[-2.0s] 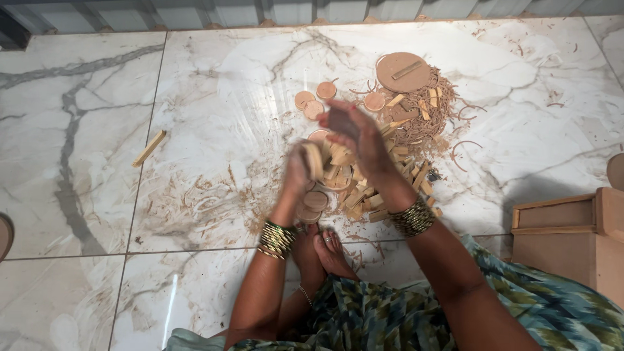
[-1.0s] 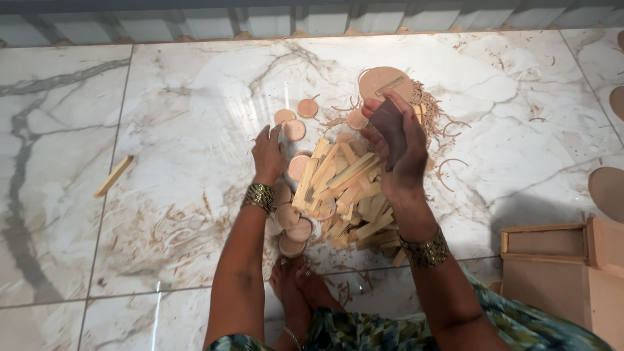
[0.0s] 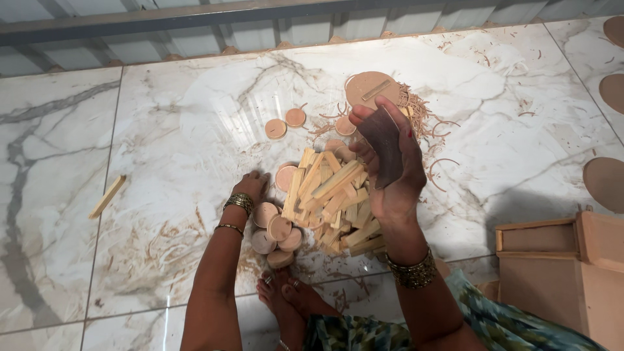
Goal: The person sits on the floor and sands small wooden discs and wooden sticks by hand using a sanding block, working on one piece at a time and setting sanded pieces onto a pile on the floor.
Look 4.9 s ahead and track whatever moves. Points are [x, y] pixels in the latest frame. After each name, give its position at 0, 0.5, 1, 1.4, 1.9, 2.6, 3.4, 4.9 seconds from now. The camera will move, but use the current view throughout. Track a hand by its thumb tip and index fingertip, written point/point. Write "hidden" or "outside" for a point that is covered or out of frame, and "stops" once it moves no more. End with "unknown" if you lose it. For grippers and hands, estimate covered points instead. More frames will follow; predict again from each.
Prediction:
dark brown sanding block: [382, 144] [309, 146] [297, 151] [288, 155] [277, 160] hidden hidden hidden
small wooden disc: [259, 151] [248, 155] [270, 176] [290, 195] [283, 196] [265, 195] [286, 181] [275, 187]
left hand: [264, 193]/[271, 172] [223, 142]/[254, 147] [276, 191]/[289, 189] [296, 199]/[303, 191] [277, 190]/[284, 177] [268, 191]/[274, 186] [284, 180]/[284, 168] [288, 180]/[281, 172]
right hand: [413, 127]/[382, 99] [324, 137]/[302, 116] [276, 163]/[273, 143] [298, 144]/[286, 139] [286, 159]/[272, 149] [275, 171]/[268, 154] [296, 177]/[290, 144] [286, 175]/[289, 143]

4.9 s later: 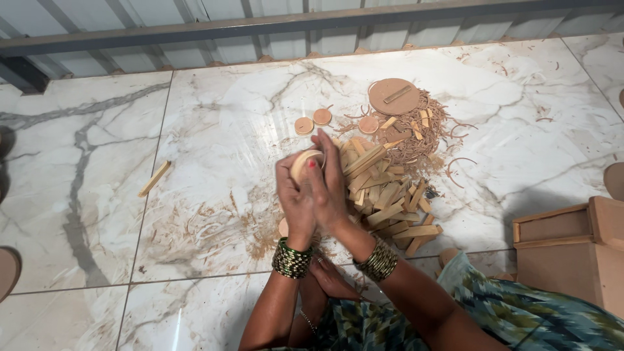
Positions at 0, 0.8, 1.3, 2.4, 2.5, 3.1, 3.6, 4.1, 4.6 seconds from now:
dark brown sanding block: hidden hidden [359, 134] hidden hidden hidden hidden [319, 159] [324, 159]
small wooden disc: [306, 167] [317, 167] [349, 171] [323, 159] [306, 173] [312, 167] hidden hidden hidden
left hand: [317, 163]/[310, 156] [323, 166]/[317, 157] [345, 170]/[340, 159] [311, 155]/[316, 134] [296, 159]/[316, 136] [306, 163]/[324, 182] [339, 178]/[339, 182] [325, 166]/[337, 186] [340, 174]/[347, 190]
right hand: [317, 155]/[320, 130] [324, 150]/[324, 126] [372, 121]/[347, 114] [320, 163]/[319, 131] [308, 185]/[303, 147] [316, 181]/[311, 144] [323, 147]/[306, 136] [334, 139]/[303, 147] [344, 125]/[302, 142]

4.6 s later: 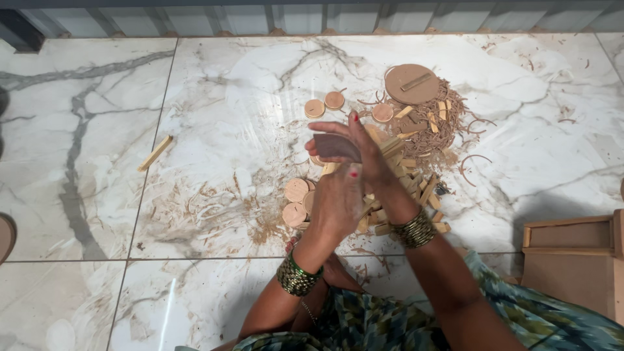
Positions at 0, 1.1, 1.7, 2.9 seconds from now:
dark brown sanding block: [336, 147] [423, 115] [406, 120] [468, 126]
left hand: [352, 164]/[357, 181] [309, 200]/[301, 192] [289, 166]/[282, 148] [321, 142]/[333, 115]
right hand: [361, 113]/[313, 126] [474, 97]/[422, 78] [452, 98]/[403, 82] [526, 120]/[472, 93]

